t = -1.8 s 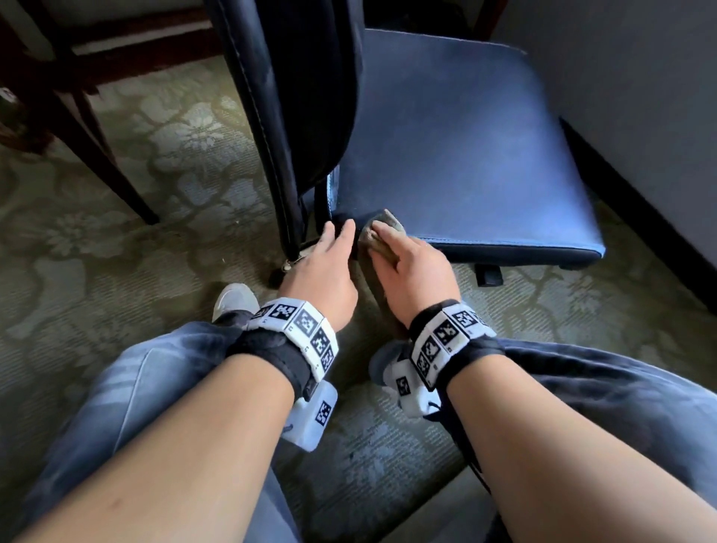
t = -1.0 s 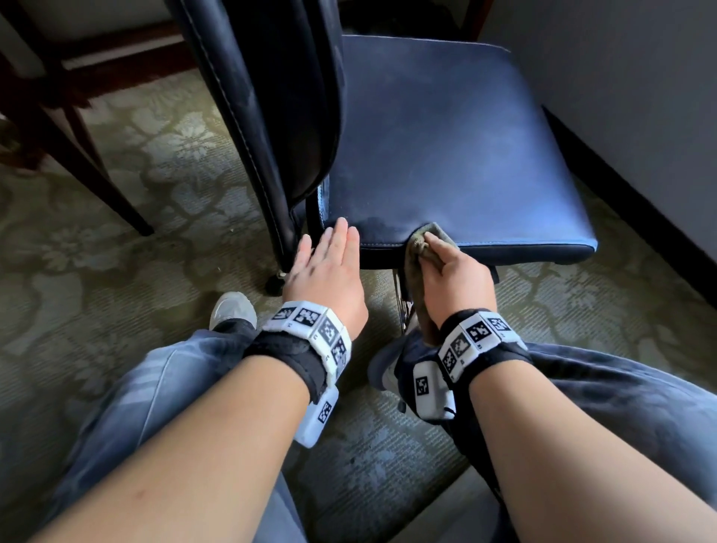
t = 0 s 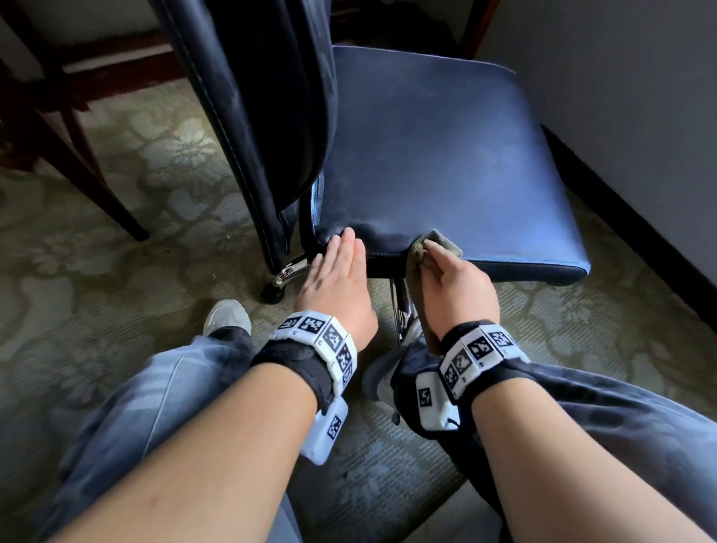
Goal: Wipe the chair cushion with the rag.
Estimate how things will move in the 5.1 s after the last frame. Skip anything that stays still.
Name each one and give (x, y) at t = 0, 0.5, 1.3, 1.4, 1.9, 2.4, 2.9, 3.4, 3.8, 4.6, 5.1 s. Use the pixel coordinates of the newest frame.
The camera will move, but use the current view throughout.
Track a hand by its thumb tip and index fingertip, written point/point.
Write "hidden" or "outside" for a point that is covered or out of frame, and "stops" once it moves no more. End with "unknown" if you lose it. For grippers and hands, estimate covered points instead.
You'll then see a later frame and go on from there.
olive-brown rag: (423, 257) (402, 250) (476, 247) (506, 248) (544, 285) (534, 249) (471, 262) (481, 250) (497, 256) (426, 247) (457, 257)
black leather swivel chair: (389, 159) (389, 157) (403, 146) (419, 143) (416, 141) (415, 144) (416, 146) (415, 149) (413, 147) (413, 147) (408, 151)
left hand: (361, 294)/(357, 232) (340, 281)/(342, 218) (397, 263)/(390, 212) (417, 260)/(408, 204) (409, 264)/(405, 205) (413, 253)/(407, 208) (412, 284)/(422, 212) (399, 280)/(420, 209) (394, 276)/(417, 207) (385, 262)/(408, 205) (382, 259)/(421, 221)
right hand: (422, 258)/(420, 243) (402, 250)/(400, 240) (480, 242)/(480, 219) (515, 244)/(508, 221) (579, 267)/(563, 265) (563, 231)/(567, 222) (472, 255)/(478, 260) (484, 250)/(491, 254) (503, 248)/(509, 255) (418, 247)/(428, 257) (460, 244)/(468, 248)

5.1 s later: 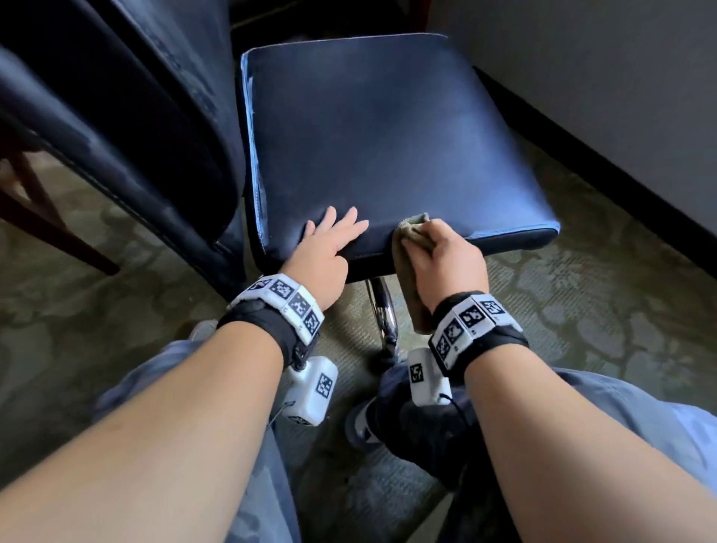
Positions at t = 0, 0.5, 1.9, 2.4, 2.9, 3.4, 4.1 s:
olive-brown rag: (408, 249) (573, 185) (507, 237) (465, 242) (463, 241) (455, 244) (470, 237)
black leather swivel chair: (336, 146) (357, 137) stops
left hand: (329, 263)/(366, 216) (388, 238)/(425, 187) (427, 234)/(435, 212) (410, 259)/(433, 203) (401, 267)/(423, 197) (401, 261)/(422, 199) (403, 259)/(423, 195)
right hand: (408, 235)/(419, 237) (588, 146)/(590, 150) (506, 228)/(515, 233) (466, 245)/(469, 238) (455, 242)/(458, 236) (456, 243)/(460, 239) (472, 231)/(481, 234)

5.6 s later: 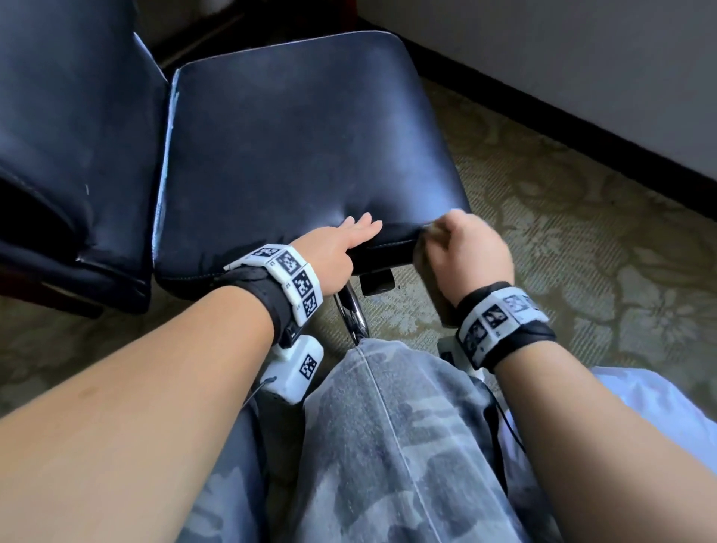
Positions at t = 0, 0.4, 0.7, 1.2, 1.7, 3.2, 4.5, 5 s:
olive-brown rag: (426, 260) (409, 275) (409, 271) (425, 262) (492, 267) (479, 278) (454, 298) (458, 274)
black leather swivel chair: (258, 151) (256, 154) (256, 153) (252, 155) (262, 155) (275, 148) (298, 140) (285, 144)
left hand: (325, 257)/(378, 216) (327, 261)/(376, 217) (328, 260)/(377, 217) (329, 260)/(377, 217) (319, 260)/(363, 229) (350, 241)/(355, 204) (370, 229)/(372, 200) (359, 242)/(361, 213)
right hand: (429, 231)/(437, 236) (408, 238)/(419, 245) (411, 236)/(422, 243) (427, 232)/(438, 235) (494, 239)/(505, 238) (497, 242)/(503, 247) (452, 273)/(456, 269) (455, 261)/(463, 259)

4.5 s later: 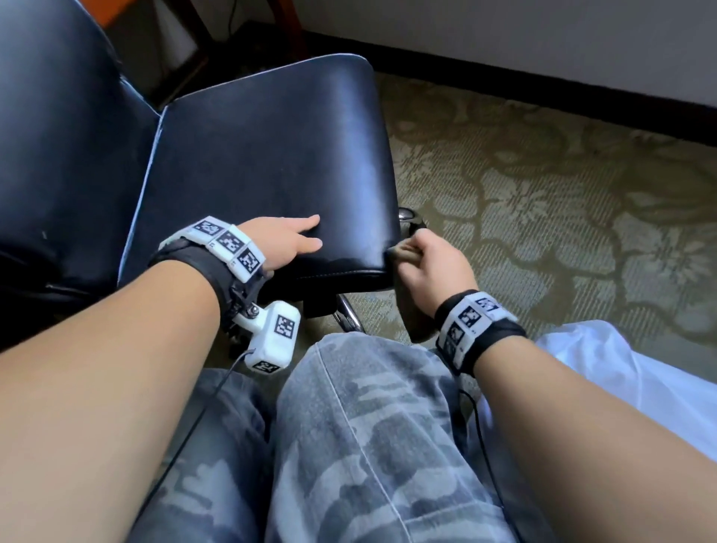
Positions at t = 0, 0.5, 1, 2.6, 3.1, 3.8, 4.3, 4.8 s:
olive-brown rag: (408, 286) (402, 262) (415, 291) (405, 284) (412, 285) (370, 274) (240, 183) (267, 163)
black leather swivel chair: (230, 174) (230, 176) (231, 176) (231, 178) (231, 177) (237, 181) (238, 193) (238, 193)
left hand: (315, 238)/(316, 210) (307, 252)/(310, 224) (274, 257)/(300, 233) (274, 268)/(292, 245) (274, 263)/(295, 235) (232, 282)/(253, 238) (154, 305)/(176, 309) (207, 273)/(220, 309)
right hand: (401, 262)/(405, 257) (398, 251)/(404, 247) (417, 257)/(425, 255) (399, 255)/(409, 252) (406, 250)/(415, 251) (352, 240)/(357, 231) (198, 139)/(202, 126) (242, 131)/(249, 124)

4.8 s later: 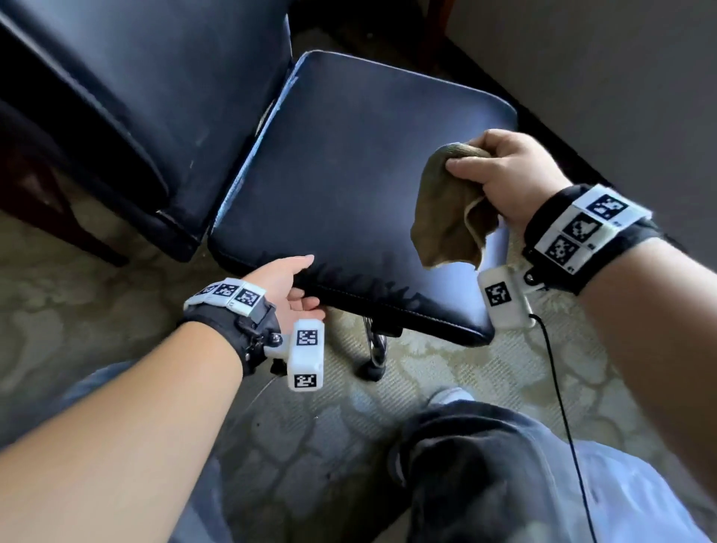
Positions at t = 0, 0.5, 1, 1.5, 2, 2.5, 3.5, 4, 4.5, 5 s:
olive-brown rag: (450, 207) outside (436, 248) (423, 305) (346, 337) (300, 381) (259, 302) (296, 380) (353, 434) (272, 312)
black leather swivel chair: (330, 174) (330, 174) (322, 168) (333, 162) (333, 195) (337, 193) (337, 188) (337, 189) (340, 186) (345, 181)
left hand: (320, 264)/(308, 298) (261, 85)/(260, 140) (338, 275)/(333, 298) (362, 291)/(357, 295) (281, 337)/(284, 348) (211, 320)/(233, 318) (155, 267)/(161, 273) (257, 334)/(238, 325) (266, 325)/(224, 314) (186, 285)/(188, 301)
right hand: (445, 167)/(456, 166) outside (420, 212)/(432, 210) (403, 277)/(417, 273) (314, 308)/(318, 300) (308, 399)/(299, 393) (220, 302)/(208, 301) (290, 391)/(292, 384) (363, 442)/(358, 437) (236, 310)/(221, 306)

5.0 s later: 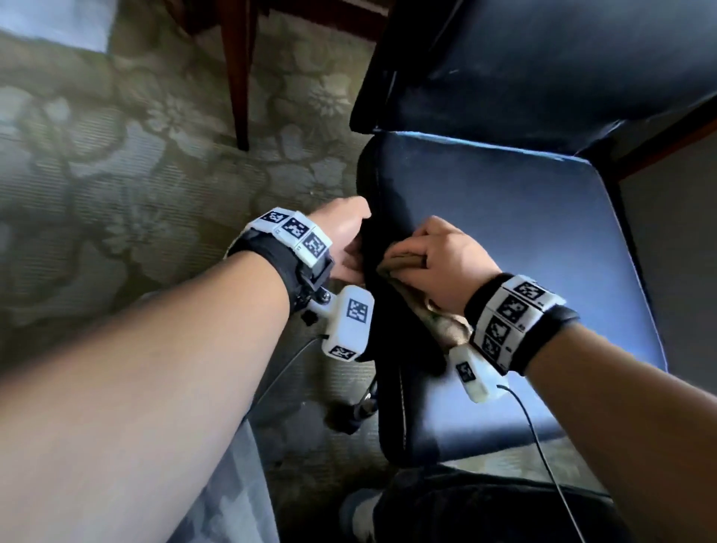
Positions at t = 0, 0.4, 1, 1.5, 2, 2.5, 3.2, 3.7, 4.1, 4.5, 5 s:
olive-brown rag: (423, 297) (411, 193) (394, 221) (383, 238) (399, 244) (416, 209) (406, 200) (392, 202) (434, 221) (411, 259) (317, 285)
black leather swivel chair: (504, 230) (496, 188) (489, 191) (483, 199) (496, 214) (501, 211) (498, 207) (491, 206) (508, 209) (493, 225) (426, 234)
left hand: (374, 219)/(371, 233) (389, 209)/(379, 217) (384, 219)/(361, 227) (363, 227)/(352, 228) (367, 231)/(351, 235) (365, 197)/(361, 189) (374, 187)/(356, 191) (372, 192)/(358, 200) (404, 187)/(366, 183) (381, 211)/(342, 193) (288, 228)/(229, 209)
right hand: (393, 270)/(383, 257) (392, 159)/(383, 150) (371, 186)/(361, 172) (368, 209)/(353, 186) (388, 202)/(381, 182) (414, 189)/(421, 153) (404, 167)/(399, 156) (388, 169)/(381, 166) (437, 191)/(430, 181) (416, 233)/(414, 210) (323, 254)/(315, 230)

